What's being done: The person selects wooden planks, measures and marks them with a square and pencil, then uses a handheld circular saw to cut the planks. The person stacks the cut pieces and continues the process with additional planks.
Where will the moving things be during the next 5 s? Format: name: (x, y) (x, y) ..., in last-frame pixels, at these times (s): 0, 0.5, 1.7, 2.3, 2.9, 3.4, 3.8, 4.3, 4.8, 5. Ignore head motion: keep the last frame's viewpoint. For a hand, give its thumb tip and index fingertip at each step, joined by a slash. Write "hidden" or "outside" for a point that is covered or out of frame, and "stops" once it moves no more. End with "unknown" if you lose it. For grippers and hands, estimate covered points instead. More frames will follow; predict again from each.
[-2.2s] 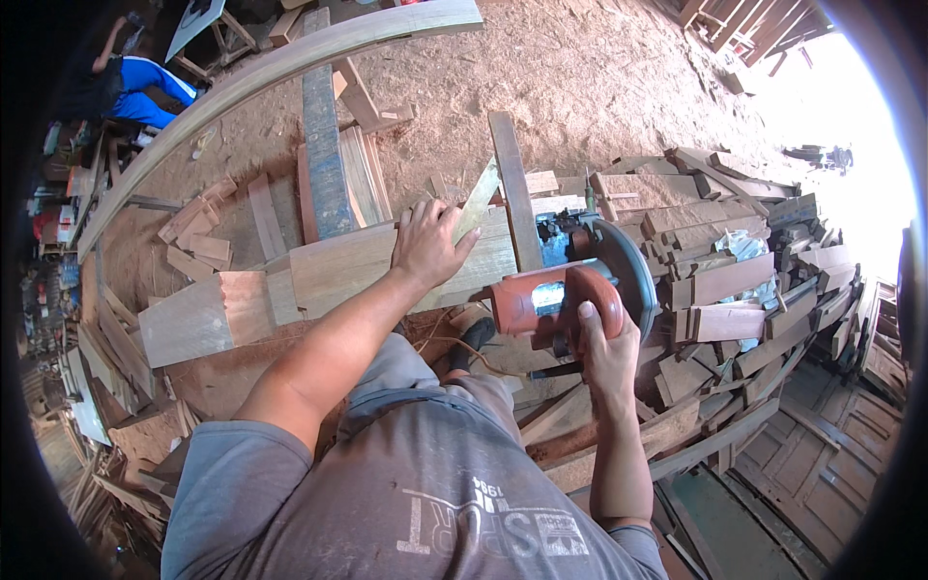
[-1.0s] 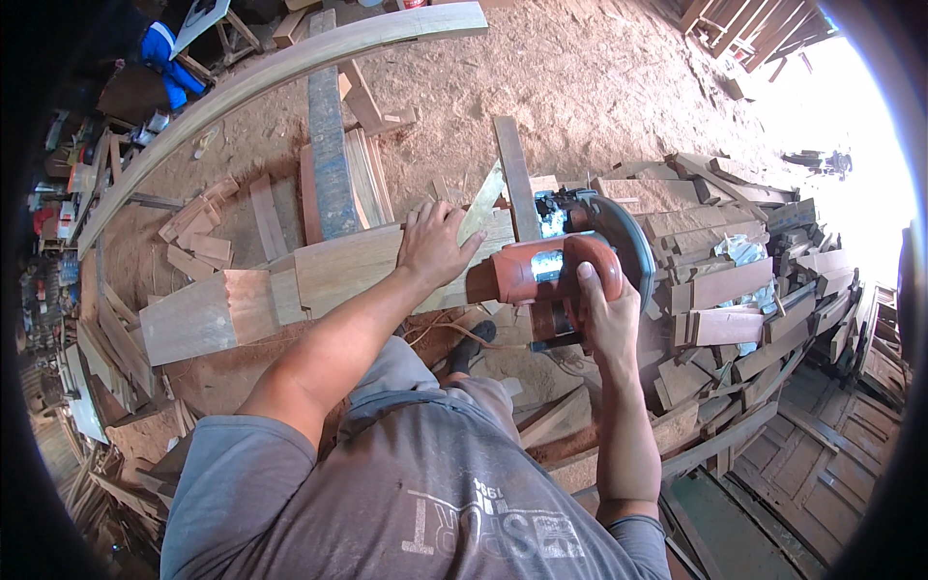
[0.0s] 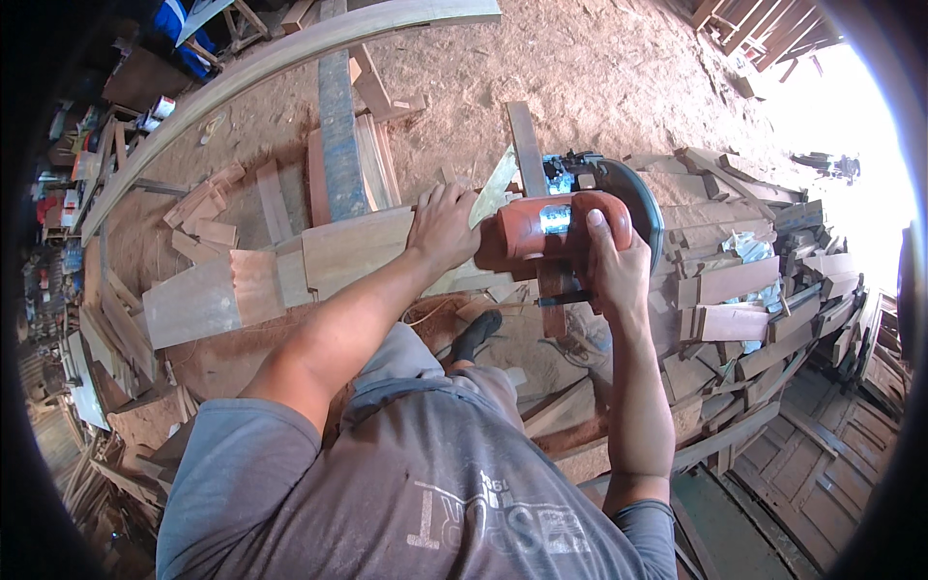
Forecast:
red circular saw: (580, 220) (575, 213) (565, 186) (654, 363) (537, 358) (541, 359) (553, 345) (657, 356) (598, 326) (595, 311)
wooden square guide with diagonal brace: (522, 168) (523, 162) (533, 267) (511, 218) (456, 206) (437, 210) (470, 217) (521, 216) (529, 199) (528, 195)
left hand: (480, 221)/(473, 194) (470, 224)/(474, 196) (478, 214)/(458, 195) (478, 211)/(457, 194) (441, 209)/(427, 199) (428, 212)/(420, 197) (451, 214)/(438, 202) (484, 214)/(463, 196) stops
right hand: (592, 214)/(586, 211) (591, 200)/(585, 200) (563, 143)/(564, 166) (662, 376)/(641, 359) (531, 345)/(530, 350) (526, 353)/(532, 356) (545, 334)/(544, 342) (646, 381)/(645, 373) (602, 333)/(604, 329) (601, 322)/(603, 313)

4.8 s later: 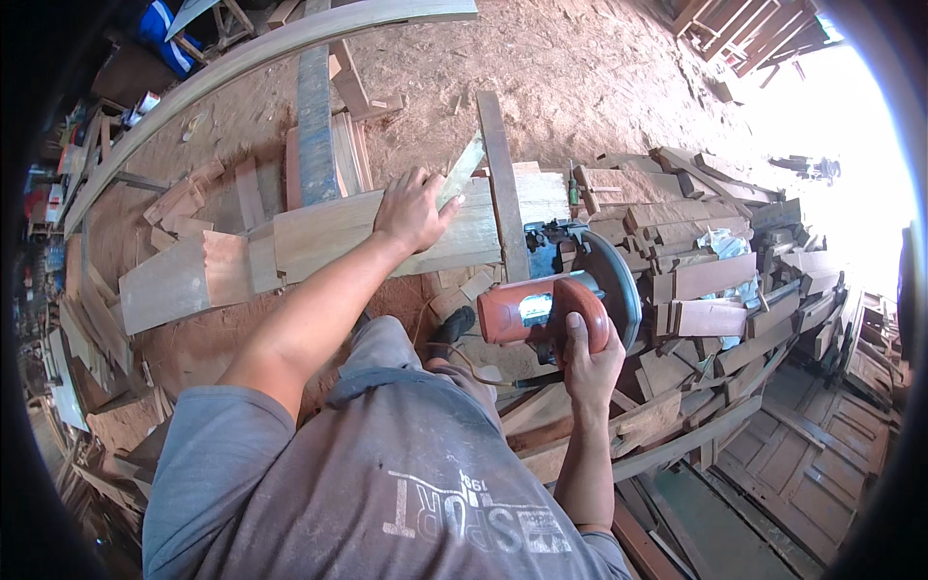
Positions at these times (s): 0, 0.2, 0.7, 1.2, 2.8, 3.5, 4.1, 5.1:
red circular saw: (566, 302) (562, 288) (560, 255) (548, 216) (507, 357) (498, 337) stops
wooden square guide with diagonal brace: (497, 186) (495, 179) (492, 171) (491, 160) (440, 201) (401, 205) (456, 200) (466, 200)
left hand: (457, 199)/(436, 179) (458, 202)/(438, 180) (459, 203)/(438, 180) (459, 203)/(441, 183) (422, 195)/(409, 187) (404, 206)/(395, 191) (425, 208)/(410, 194) (428, 207)/(412, 192)
right hand: (570, 313)/(573, 312) (569, 302)/(572, 295) (566, 266)/(564, 257) (563, 213)/(559, 210) (508, 346)/(514, 343) (487, 268)/(480, 274) (532, 179)/(515, 184) (520, 180)/(503, 180)

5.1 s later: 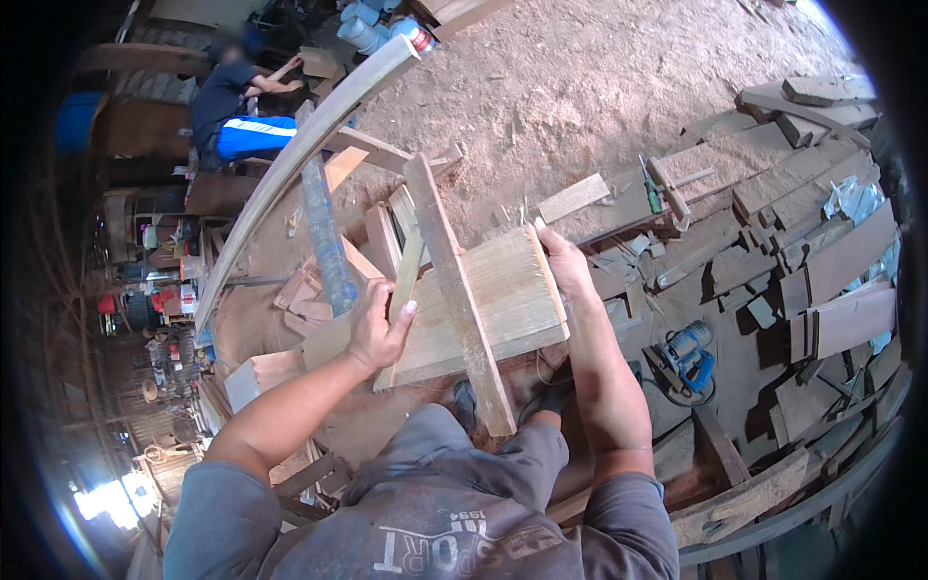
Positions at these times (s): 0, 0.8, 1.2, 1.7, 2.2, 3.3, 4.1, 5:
wooden square guide with diagonal brace: (450, 287) (456, 305) (462, 419) (694, 532) (690, 534) (630, 574) hidden hidden
wide pale wooden plank: (450, 310) (450, 310) (443, 285) (442, 289) (445, 296) (431, 301) (241, 292) (360, 265)
left hand: (411, 306)/(397, 292) (433, 287)/(415, 275) (414, 266)/(414, 254) (432, 281)/(420, 259) (444, 300)/(421, 262) (466, 344)/(434, 298) (260, 345)/(214, 320) (291, 325)/(310, 316)
right hand: (536, 226)/(521, 231) (586, 362)/(559, 368) (569, 413)/(560, 396) (685, 541)/(684, 525) (690, 541)/(686, 546) (566, 276)/(570, 278) (346, 408)/(353, 382) (576, 372)/(578, 324)

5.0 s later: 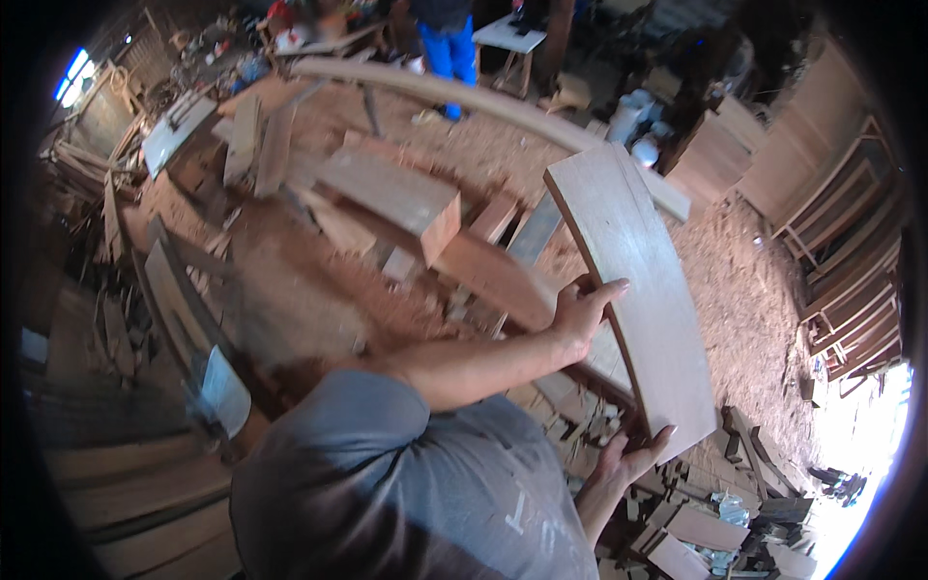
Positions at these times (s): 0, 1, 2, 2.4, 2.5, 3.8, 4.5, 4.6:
wide pale wooden plank: (638, 297) (560, 308) (540, 304) (542, 303) (544, 302) (568, 337) stops
left hand: (622, 283)/(615, 286) (501, 286)/(494, 304) (488, 281)/(477, 297) (485, 283)/(478, 300) (486, 283)/(479, 300) (484, 286)/(476, 278) (485, 284)/(472, 281) (483, 288)/(470, 283)
right hand: (675, 430)/(664, 416) (639, 360)/(643, 363) (628, 374)/(625, 374) (627, 372)/(627, 376) (627, 371)/(627, 376) (651, 411)/(642, 415) stops

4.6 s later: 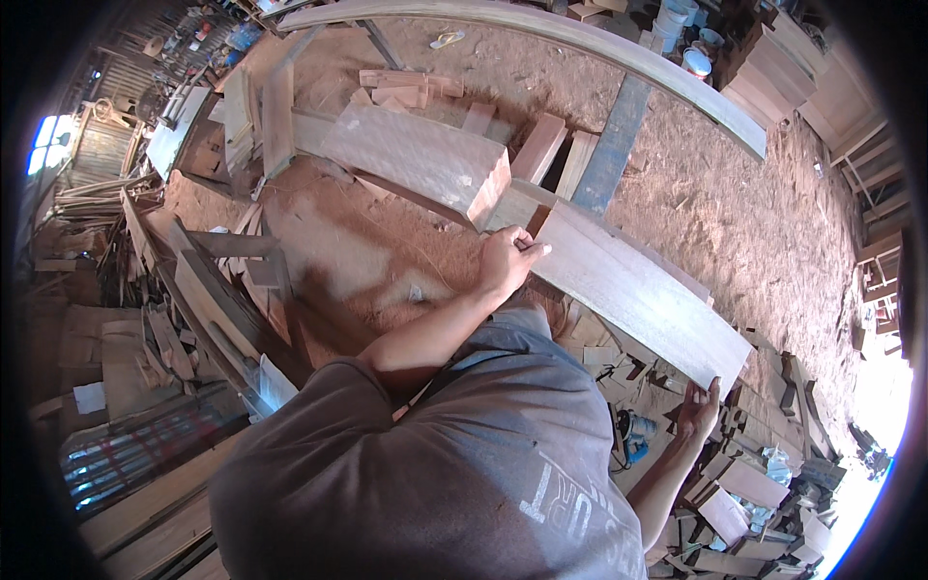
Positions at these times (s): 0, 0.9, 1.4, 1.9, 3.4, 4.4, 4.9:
wide pale wooden plank: (645, 297) (643, 296) (641, 297) (639, 289) (640, 290) (619, 262) (617, 262)
left hand: (546, 250)/(530, 244) (553, 230)/(541, 218) (542, 246)/(527, 244) (554, 272)/(539, 266) (536, 273)/(523, 254) (525, 232)/(516, 235) (510, 224)/(500, 231)
right hand: (719, 380)/(710, 377) (718, 378)/(713, 374) (717, 378)/(711, 374) (721, 375)/(715, 371) (724, 372)/(717, 367) (707, 342)/(703, 336) (704, 341)/(696, 342)

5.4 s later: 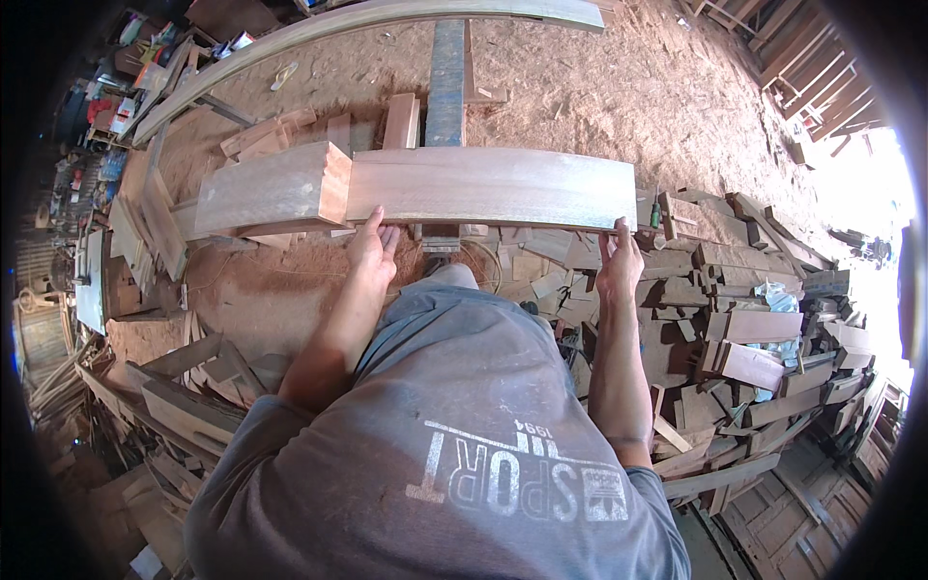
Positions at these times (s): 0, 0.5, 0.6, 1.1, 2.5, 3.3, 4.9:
wide pale wooden plank: (493, 187) (499, 188) (493, 186) (491, 186) (492, 185) (532, 186) (499, 169)
left hand: (381, 207)/(377, 219) (388, 210)/(379, 217) (390, 208)/(383, 215) (392, 207)/(393, 215) (368, 222)/(339, 200) (540, 182)/(527, 145) (536, 166)/(560, 121)
right hand: (626, 221)/(618, 221) (626, 228)/(621, 226) (627, 227)/(621, 226) (621, 227)/(617, 227) (610, 211)/(629, 196) (572, 245)/(576, 239) (501, 314)/(515, 306)

